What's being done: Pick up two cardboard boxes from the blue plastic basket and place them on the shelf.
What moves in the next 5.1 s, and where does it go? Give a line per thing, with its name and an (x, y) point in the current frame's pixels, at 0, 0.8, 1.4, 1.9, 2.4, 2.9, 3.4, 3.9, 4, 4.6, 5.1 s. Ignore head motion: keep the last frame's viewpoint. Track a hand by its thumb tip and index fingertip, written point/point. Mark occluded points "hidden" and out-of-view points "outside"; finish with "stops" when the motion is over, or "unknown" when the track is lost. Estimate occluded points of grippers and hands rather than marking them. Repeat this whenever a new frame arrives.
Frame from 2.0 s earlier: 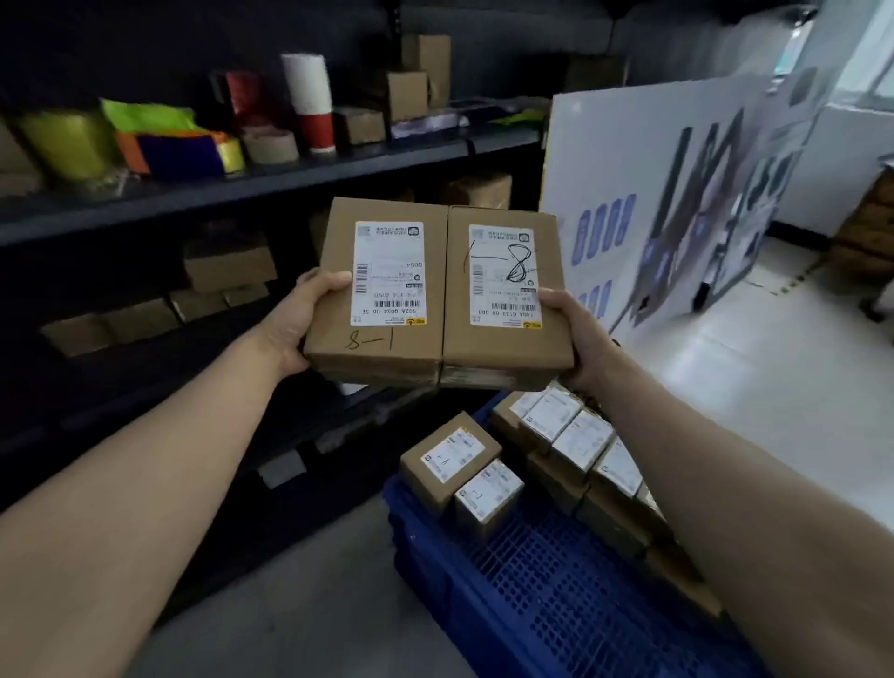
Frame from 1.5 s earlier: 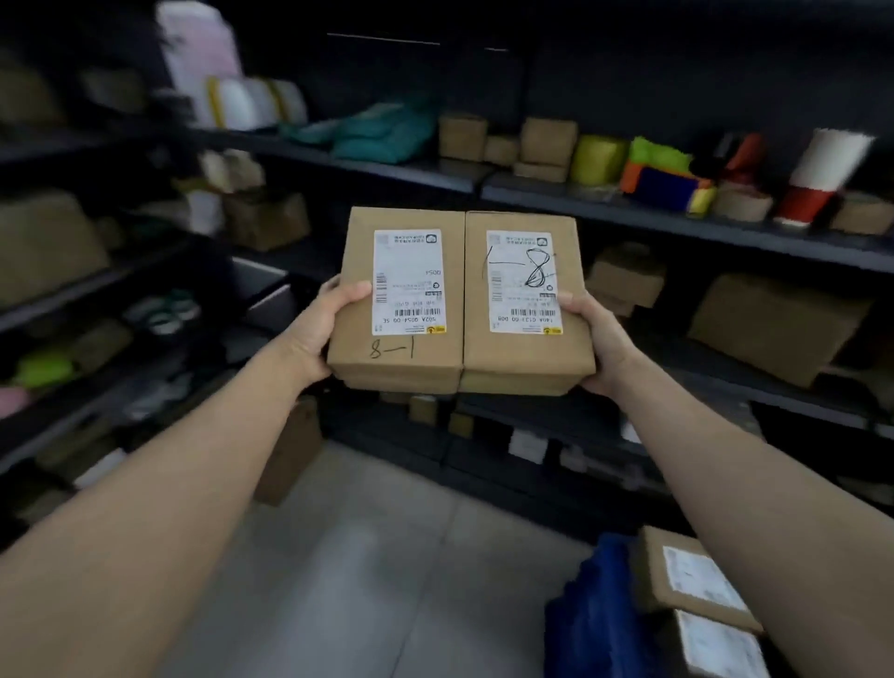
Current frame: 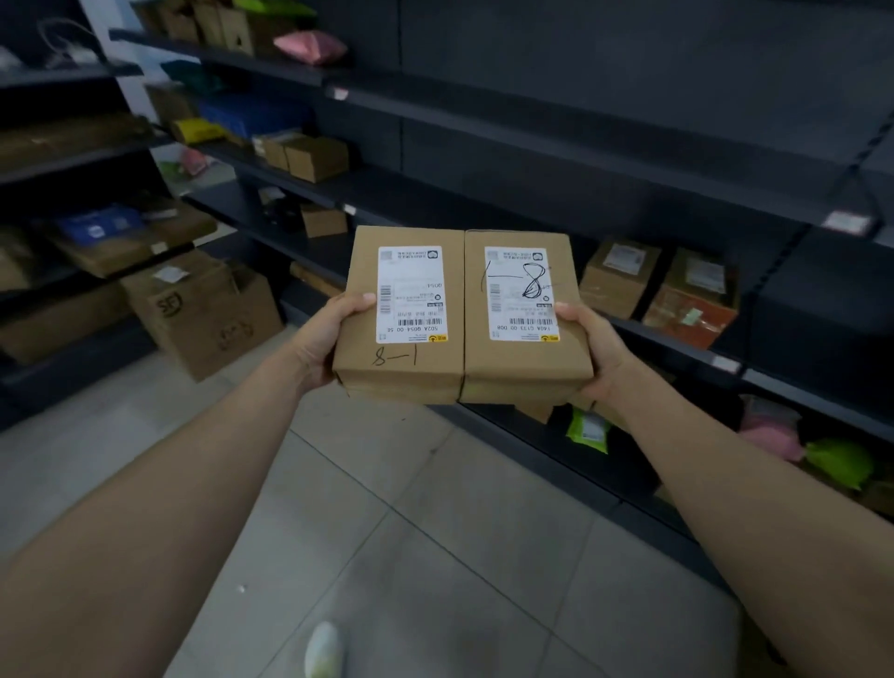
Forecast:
cardboard box marked 8-1: (402, 313) (316, 273) (347, 258) (385, 274) (392, 273) (391, 269) (362, 222) (362, 222) (362, 222) hidden hidden
cardboard box with a large 8 on its label: (524, 316) (401, 293) (402, 282) (427, 294) (438, 296) (430, 285) (414, 261) (414, 261) (414, 261) hidden hidden
left hand: (375, 299)/(379, 307) (302, 260)/(309, 275) (339, 243)/(344, 260) (379, 264)/(384, 274) (387, 265)/(392, 274) (380, 265)/(378, 265) (388, 161)/(398, 152) (405, 19)/outside (417, 23)/outside (353, 249)/(439, 188) unknown
right hand: (546, 311)/(540, 308) (406, 280)/(421, 287) (408, 270)/(415, 277) (432, 289)/(440, 290) (442, 289)/(448, 293) (438, 289)/(436, 292) (395, 162)/(411, 157) (413, 18)/outside (426, 24)/outside unknown

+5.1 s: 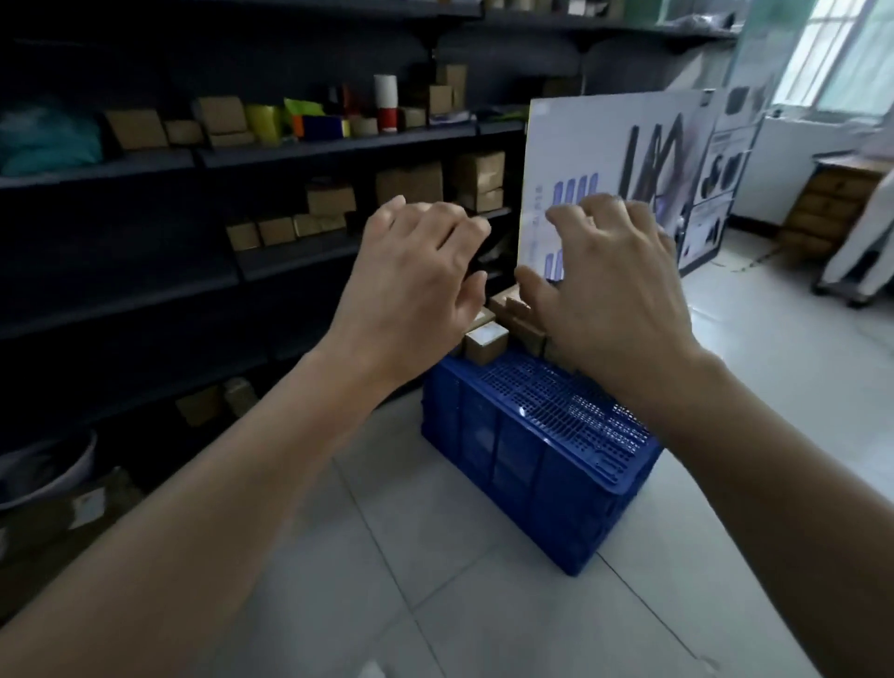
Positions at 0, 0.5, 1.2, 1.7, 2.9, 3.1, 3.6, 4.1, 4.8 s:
larger cardboard box marked 1-6: (479, 320) (479, 320) (479, 320) (461, 318) (449, 211) (417, 171) (261, 142) outside hidden
small cardboard box marked 1-7: (486, 343) (486, 343) (486, 343) (486, 340) (490, 219) (464, 178) (307, 155) outside outside
left hand: (472, 277)/(469, 227) (433, 209)/(436, 191) (452, 236)/(453, 231) (452, 298)/(446, 299) (435, 200)/(434, 208) (406, 166)/(400, 171) (245, 149)/(223, 158) outside unknown
right hand: (519, 262)/(555, 210) (479, 215)/(502, 202) (482, 243)/(494, 239) (487, 314)/(505, 324) (488, 204)/(483, 211) (461, 166)/(459, 173) (314, 136)/(312, 150) outside outside

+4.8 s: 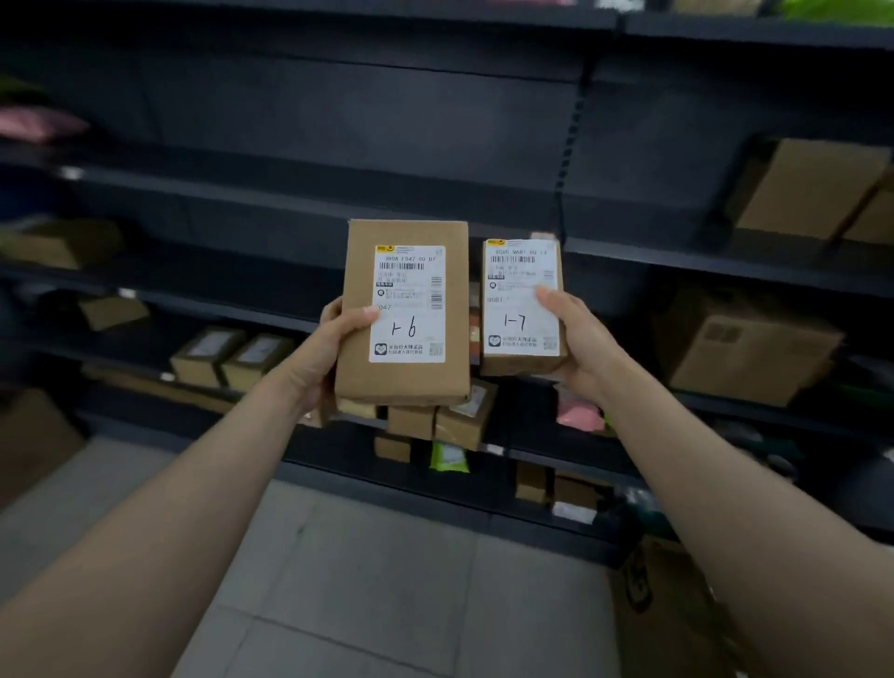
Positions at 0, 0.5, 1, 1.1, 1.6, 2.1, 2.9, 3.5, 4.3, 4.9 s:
larger cardboard box marked 1-6: (405, 312) (317, 291) (330, 212) (322, 205) (168, 205) (4, 176) outside (83, 125) (95, 125) (95, 125)
small cardboard box marked 1-7: (521, 305) (422, 272) (421, 205) (408, 196) (263, 202) (140, 206) (112, 211) (118, 225) (140, 240) (157, 248)
left hand: (380, 315)/(366, 306) (293, 291)/(283, 289) (302, 206)/(304, 211) (297, 200)/(296, 205) (140, 201)/(144, 209) outside outside (67, 101)/(82, 122) (69, 91)/(73, 91) (62, 118)/(71, 115)
right hand: (533, 294)/(536, 297) (423, 255)/(428, 260) (420, 188)/(429, 198) (404, 179)/(415, 188) (253, 183)/(264, 192) (125, 185)/(145, 198) (107, 196)/(113, 210) (127, 216)/(137, 231) (153, 235)/(155, 251) (170, 246)/(177, 262)

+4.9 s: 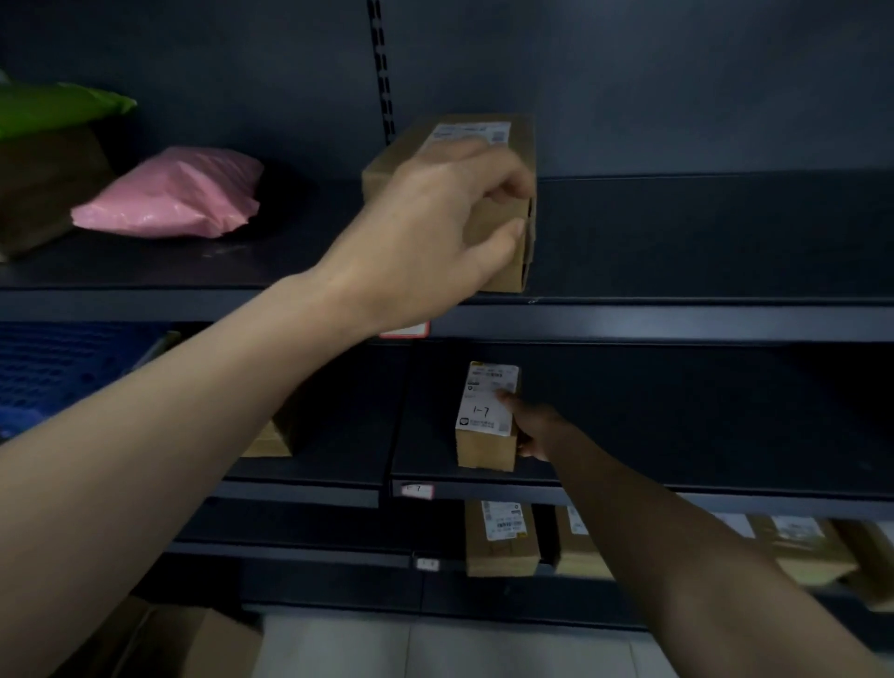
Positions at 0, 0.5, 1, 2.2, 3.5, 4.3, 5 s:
left hand: (518, 213)/(523, 194) outside unknown
right hand: (489, 395)/(491, 416) (849, 361)/(887, 332) unknown

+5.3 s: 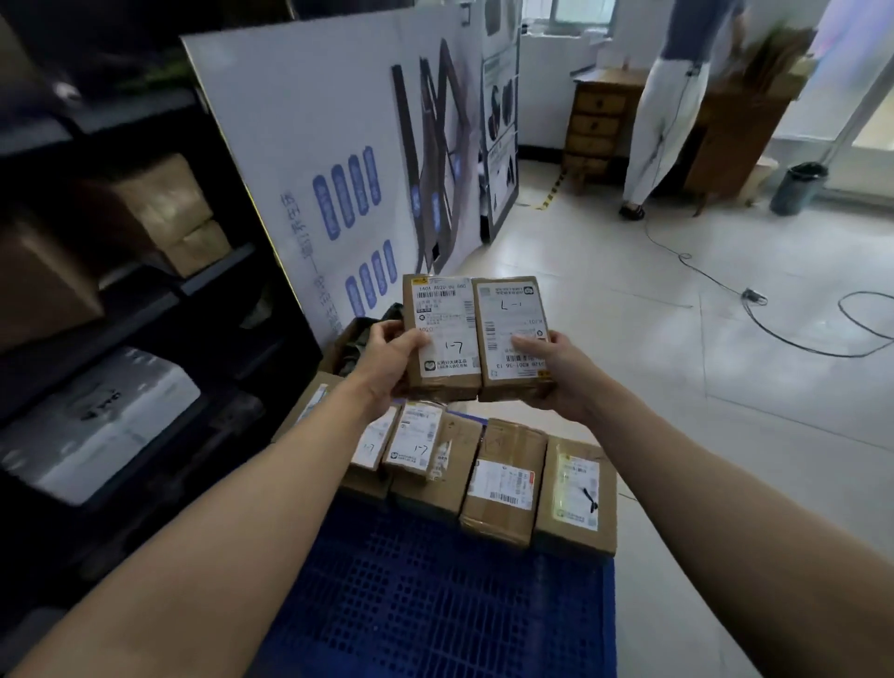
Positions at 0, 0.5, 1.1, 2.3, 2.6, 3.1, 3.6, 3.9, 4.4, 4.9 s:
small cardboard box marked 1-7: (441, 335) outside hidden hidden hidden hidden hidden hidden hidden hidden
small cardboard box marked 1-7: (511, 337) outside hidden hidden hidden hidden hidden hidden hidden hidden
left hand: (427, 334)/(409, 326) outside unknown
right hand: (507, 342)/(521, 338) outside unknown

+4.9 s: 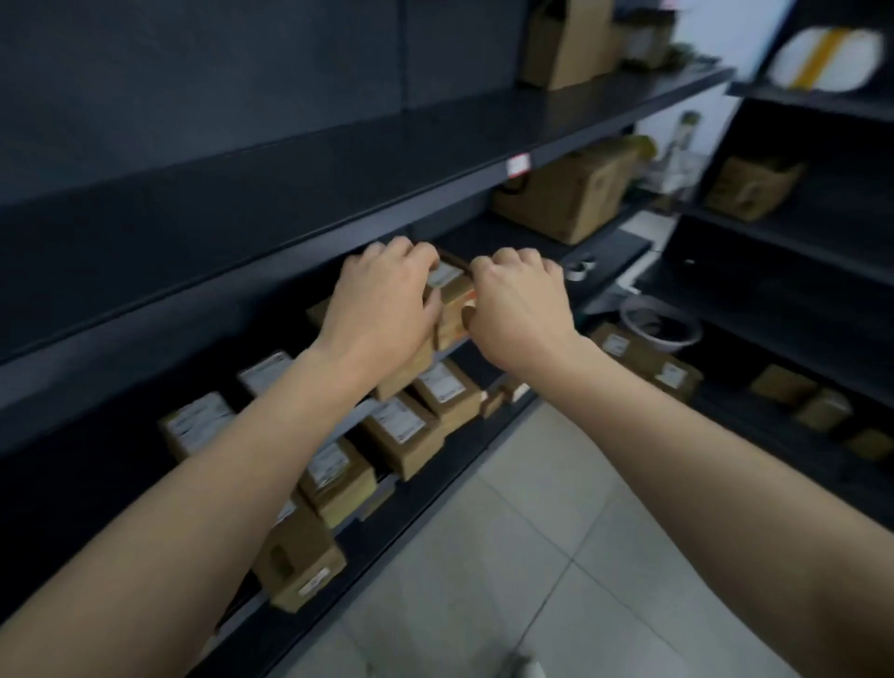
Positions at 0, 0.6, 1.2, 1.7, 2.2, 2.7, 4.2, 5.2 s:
left hand: (437, 285)/(433, 261) outside unknown
right hand: (472, 301)/(476, 276) outside unknown

